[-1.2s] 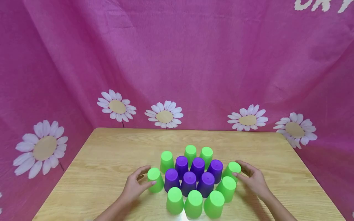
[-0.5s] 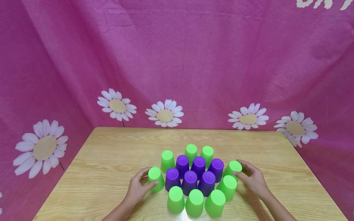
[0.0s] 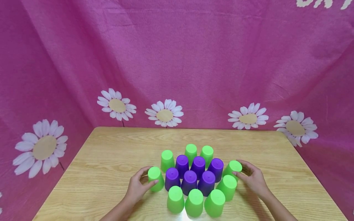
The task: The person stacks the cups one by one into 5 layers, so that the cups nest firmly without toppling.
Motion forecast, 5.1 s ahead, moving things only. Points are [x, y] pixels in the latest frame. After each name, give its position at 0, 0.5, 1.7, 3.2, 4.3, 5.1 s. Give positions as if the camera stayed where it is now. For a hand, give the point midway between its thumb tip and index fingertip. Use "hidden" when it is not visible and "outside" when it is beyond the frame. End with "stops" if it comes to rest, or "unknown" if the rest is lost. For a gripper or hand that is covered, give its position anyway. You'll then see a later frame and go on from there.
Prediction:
green plastic cup: [156, 179] [153, 175] [150, 157] [163, 133] [175, 137] [175, 142]
green plastic cup: [232, 170] [235, 168] [236, 157] [210, 133] [192, 135] [188, 140]
left hand: [158, 171] [156, 167] [152, 149] [165, 126] [178, 130] [179, 135]
right hand: [234, 164] [237, 162] [238, 149] [213, 126] [195, 129] [189, 136]

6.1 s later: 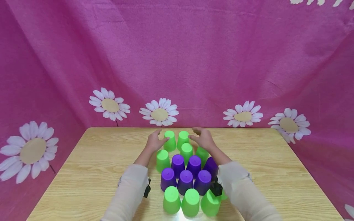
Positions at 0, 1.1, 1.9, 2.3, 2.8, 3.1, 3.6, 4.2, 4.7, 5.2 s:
green plastic cup: [163, 160] [163, 160] [163, 160] [163, 160] [163, 160] [160, 158] [157, 152] [161, 143] [170, 139] [177, 133]
green plastic cup: [202, 155] [202, 155] [202, 155] [203, 155] [202, 154] [202, 155] [202, 155] [205, 153] [208, 151] [209, 150]
left hand: [168, 132] [160, 143] [166, 152] [167, 153] [167, 153] [165, 150] [161, 144] [165, 137] [173, 132] [180, 127]
right hand: [192, 131] [206, 143] [205, 146] [205, 147] [204, 148] [204, 147] [204, 148] [207, 145] [210, 143] [212, 142]

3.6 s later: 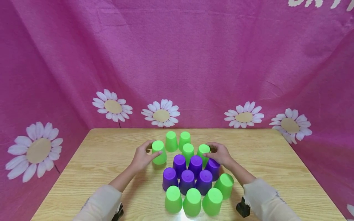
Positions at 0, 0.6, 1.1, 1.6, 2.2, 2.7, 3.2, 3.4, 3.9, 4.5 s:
green plastic cup: [159, 152] [163, 143] [171, 139] [179, 133] [191, 132] [194, 133] [198, 134] [198, 135] [198, 137] [199, 141]
green plastic cup: [203, 154] [206, 152] [209, 150] [210, 149] [211, 150] [212, 149] [213, 150] [213, 150] [212, 149] [210, 149]
left hand: [163, 144] [167, 137] [174, 132] [182, 127] [193, 126] [197, 127] [200, 129] [200, 130] [199, 133] [199, 137]
right hand: [205, 148] [209, 145] [211, 143] [213, 142] [214, 143] [215, 143] [215, 144] [215, 143] [215, 143] [213, 142]

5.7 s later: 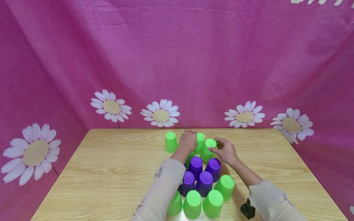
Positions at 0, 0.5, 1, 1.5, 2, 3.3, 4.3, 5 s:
left hand: [198, 138] [196, 132] [187, 132] [186, 136] [185, 141] [176, 155] [171, 182] [173, 191]
right hand: [212, 143] [213, 141] [216, 137] [216, 135] [217, 136] [221, 134] [206, 144] [196, 146]

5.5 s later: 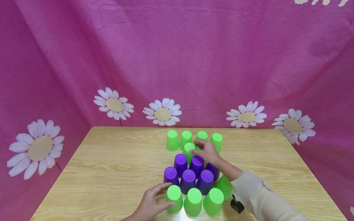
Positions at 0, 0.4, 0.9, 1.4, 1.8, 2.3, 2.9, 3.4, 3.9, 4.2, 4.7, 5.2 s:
green plastic cup: [189, 152] [189, 152] [189, 152] [190, 152] [193, 149] [200, 143] [209, 139] [222, 133] [233, 135] [236, 139] [231, 144] [230, 145]
green plastic cup: [174, 198] [174, 199] [174, 199] [174, 199] [170, 199] [164, 196] [155, 188] [152, 182] [150, 173] [150, 168] [153, 165] [152, 166]
left hand: [176, 189] [176, 190] [177, 191] [177, 192] [173, 191] [166, 188] [158, 181] [154, 175] [151, 167] [151, 163] [155, 159] [154, 160]
right hand: [194, 144] [192, 145] [190, 147] [192, 146] [197, 142] [203, 136] [212, 132] [225, 126] [235, 129] [238, 132] [233, 137] [232, 138]

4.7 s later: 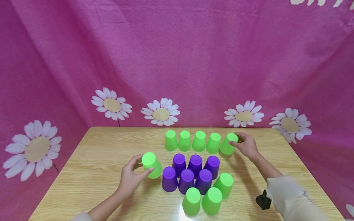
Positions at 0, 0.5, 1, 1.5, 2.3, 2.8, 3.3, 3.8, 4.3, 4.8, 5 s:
green plastic cup: [152, 165] [150, 166] [151, 164] [152, 162] [153, 154] [156, 152] [160, 150] [164, 148] [167, 143] [171, 143] [172, 142]
left hand: [153, 159] [152, 160] [153, 159] [154, 157] [155, 149] [158, 146] [161, 144] [166, 142] [169, 137] [173, 137] [175, 136]
right hand: [231, 136] [230, 137] [230, 136] [236, 137] [236, 149] [232, 161] [229, 173] [226, 177] [225, 176] [229, 174] [231, 170]

